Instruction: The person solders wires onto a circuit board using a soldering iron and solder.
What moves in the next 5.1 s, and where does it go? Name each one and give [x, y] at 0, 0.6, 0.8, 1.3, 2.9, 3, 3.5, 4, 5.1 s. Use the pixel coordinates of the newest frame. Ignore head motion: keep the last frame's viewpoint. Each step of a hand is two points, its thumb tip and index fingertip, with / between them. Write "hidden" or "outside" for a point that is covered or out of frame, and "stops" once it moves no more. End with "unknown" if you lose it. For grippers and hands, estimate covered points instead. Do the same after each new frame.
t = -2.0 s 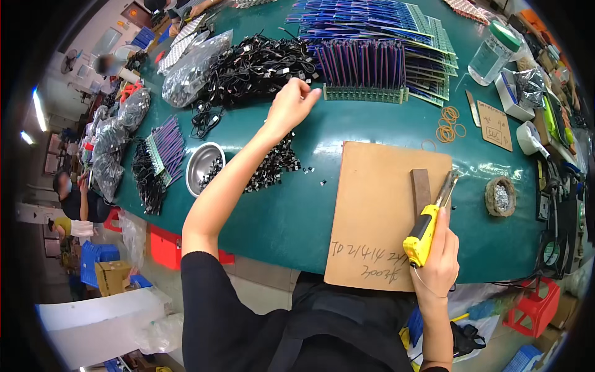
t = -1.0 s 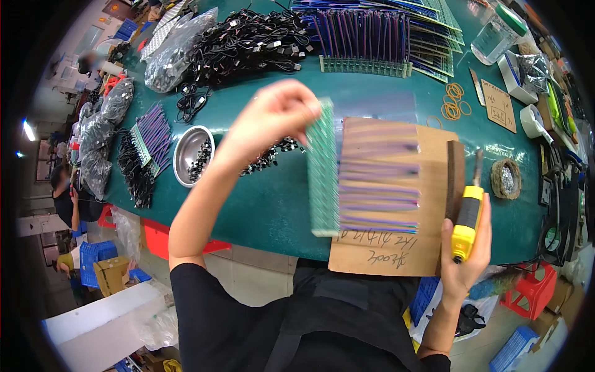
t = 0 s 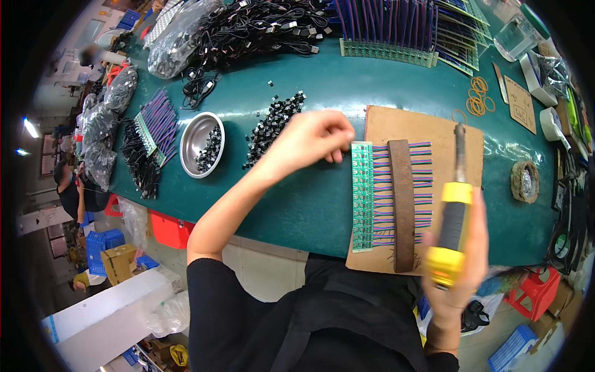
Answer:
yellow soldering gun: [453, 223] [474, 239] [471, 244] [453, 228] [437, 214] [439, 216] [449, 219] [455, 228] [438, 223]
left hand: [350, 136]/[350, 137] [367, 194]/[347, 206] [345, 160]/[336, 166] [344, 140]/[340, 139] unknown
right hand: [438, 233]/[480, 192] [471, 261]/[454, 225] [461, 266]/[451, 229] [442, 248]/[430, 219] [417, 231]/[412, 212] [417, 233]/[413, 214] [428, 240]/[425, 213] [437, 249]/[434, 220] [416, 243]/[413, 220]

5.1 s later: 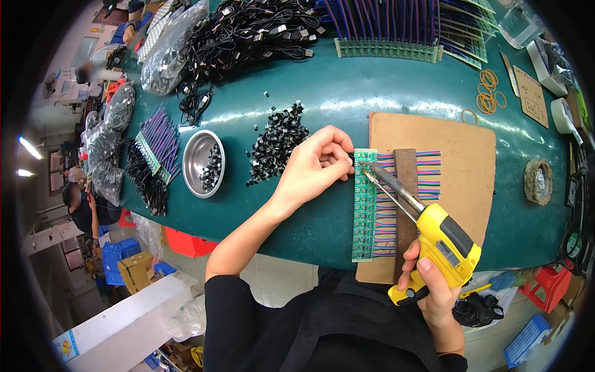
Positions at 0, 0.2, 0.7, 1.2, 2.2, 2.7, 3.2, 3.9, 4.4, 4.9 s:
yellow soldering gun: [444, 239] [445, 239] [443, 240] [444, 238] [451, 246] [456, 249] [450, 249] [444, 250] stops
left hand: [349, 161]/[348, 151] [349, 162]/[348, 150] [349, 162]/[349, 151] [347, 162]/[349, 151] [346, 159]/[347, 150] [319, 147]/[321, 139] [341, 171]/[343, 164] [350, 172]/[347, 162] [350, 173]/[346, 163] unknown
right hand: [421, 261]/[419, 235] [422, 261]/[417, 239] [418, 263]/[417, 238] [416, 264]/[419, 233] [425, 271]/[423, 245] [435, 271]/[432, 242] [426, 274]/[425, 241] [421, 271]/[417, 244] [415, 266]/[414, 242] [415, 272]/[414, 249]

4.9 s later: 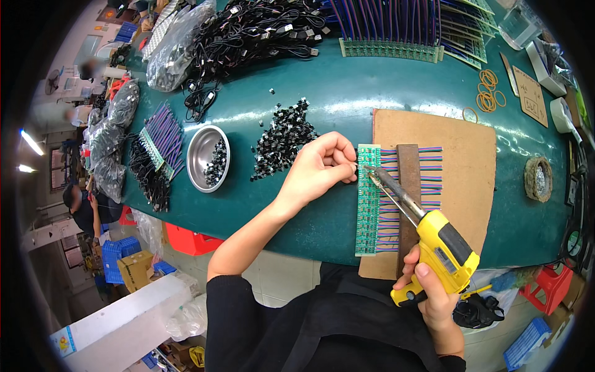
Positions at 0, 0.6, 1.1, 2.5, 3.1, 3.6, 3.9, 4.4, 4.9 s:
yellow soldering gun: [444, 245] [464, 247] [458, 247] [441, 249] [442, 252] [443, 250] [445, 250] [486, 259] [539, 249]
right hand: [419, 265]/[417, 243] [441, 269]/[438, 244] [435, 269]/[432, 243] [417, 270]/[415, 247] [418, 273]/[416, 251] [419, 271]/[415, 252] [416, 274]/[418, 247] [468, 272]/[468, 250] [526, 252]/[547, 235]

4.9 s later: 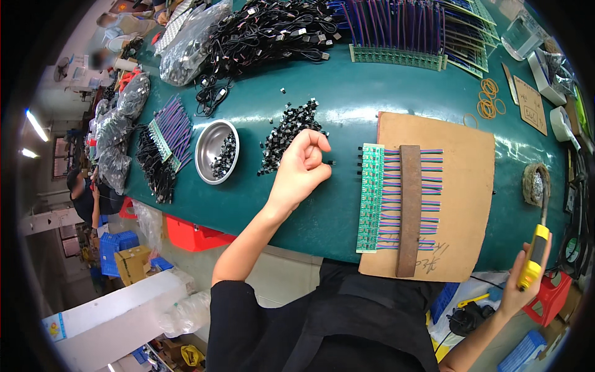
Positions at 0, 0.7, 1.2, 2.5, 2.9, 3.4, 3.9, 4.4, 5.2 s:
yellow soldering gun: [536, 251] [459, 253] [444, 254] [437, 258] [447, 260] [451, 262] [441, 262] [435, 262] [434, 264]
left hand: [332, 168]/[325, 150] [350, 174]/[352, 170] [357, 179]/[352, 159] unknown
right hand: [523, 255]/[544, 238] [440, 274]/[441, 241] [424, 273]/[420, 248] [414, 276]/[414, 252] [423, 277]/[421, 257] [428, 279]/[427, 257] [420, 279]/[418, 256] [414, 278]/[414, 258] [412, 281]/[414, 260]

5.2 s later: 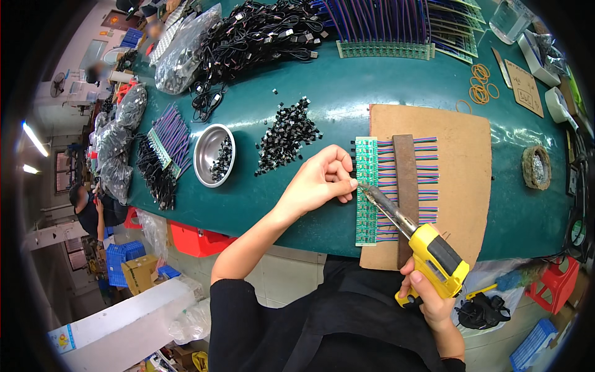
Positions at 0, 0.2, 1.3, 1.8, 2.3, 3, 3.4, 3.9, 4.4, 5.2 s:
yellow soldering gun: [436, 255] [437, 255] [447, 257] [437, 259] [435, 261] [434, 262] [433, 263] [450, 266] [448, 267] [436, 268]
right hand: [414, 273]/[415, 252] [417, 274]/[415, 253] [425, 276]/[425, 249] [417, 277]/[416, 256] [413, 280]/[418, 248] [413, 279]/[420, 246] [412, 281]/[427, 239] [428, 283]/[430, 260] [427, 283]/[428, 259] [415, 285]/[416, 260]

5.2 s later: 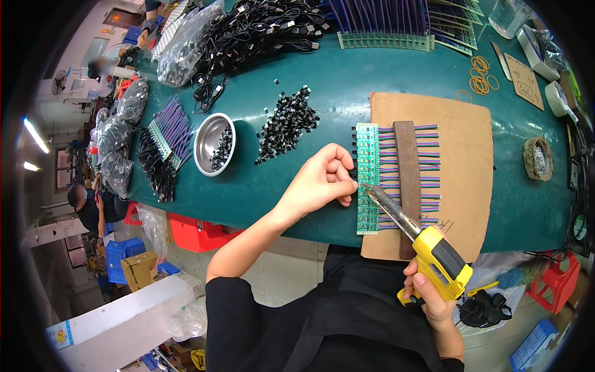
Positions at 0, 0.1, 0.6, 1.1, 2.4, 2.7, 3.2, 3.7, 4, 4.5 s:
small black component: hidden hidden hidden hidden hidden [338, 163] [356, 192] stops
left hand: [356, 184]/[349, 168] [356, 185]/[349, 168] [356, 185]/[349, 167] [356, 184]/[349, 168] [312, 129]/[312, 123] [334, 162]/[334, 157] [355, 190]/[349, 174] stops

